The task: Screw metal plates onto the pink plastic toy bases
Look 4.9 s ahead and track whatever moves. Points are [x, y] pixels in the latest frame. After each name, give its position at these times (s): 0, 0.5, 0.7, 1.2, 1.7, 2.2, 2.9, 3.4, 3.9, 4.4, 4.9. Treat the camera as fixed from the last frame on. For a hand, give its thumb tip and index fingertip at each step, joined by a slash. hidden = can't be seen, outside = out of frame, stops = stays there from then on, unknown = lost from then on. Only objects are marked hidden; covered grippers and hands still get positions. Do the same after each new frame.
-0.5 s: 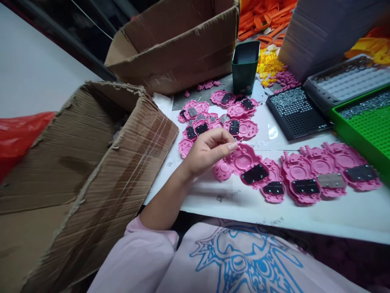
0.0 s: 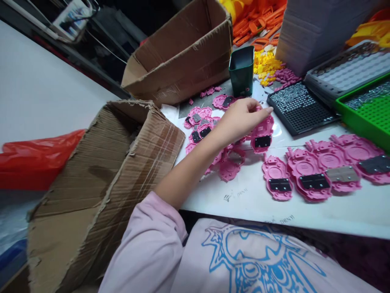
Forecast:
pink toy base with dark plate: [262, 134] [276, 136] [276, 136] [276, 136] [276, 136] [276, 136] [276, 136] [276, 136] [276, 136] [276, 136] hidden
pink toy base with dark plate: [242, 109] [242, 109] [242, 109] [242, 109] [242, 109] [242, 109] [242, 109] [237, 104] [212, 125] [232, 145] [244, 161]
small pink plastic piece: hidden hidden hidden hidden hidden hidden hidden hidden hidden [258, 96] [254, 135]
left hand: [273, 111]/[261, 120] [281, 115]/[271, 117] [290, 126]/[291, 127] [282, 170]/[291, 177] [240, 151]/[245, 157] [233, 145]/[236, 148] [223, 112]/[225, 108] [242, 112]/[234, 100] [188, 105]/[212, 102] [221, 122]/[248, 124] [244, 131]/[260, 153]

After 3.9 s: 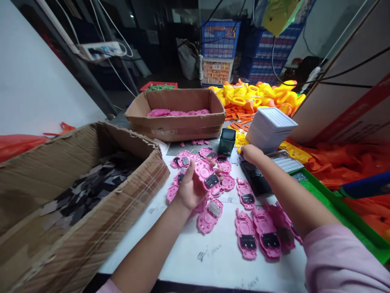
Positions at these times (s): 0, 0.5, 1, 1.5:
pink toy base with dark plate: [207, 177] [219, 197] [227, 214] [228, 217]
small pink plastic piece: hidden [240, 164] [237, 193] [238, 196]
left hand: [196, 158]/[211, 159] [216, 177]/[234, 184] [231, 189]/[240, 209] [235, 193]/[241, 214]
right hand: [238, 155]/[241, 152] [240, 164]/[238, 165] [238, 193]/[238, 197] [238, 195]/[239, 198]

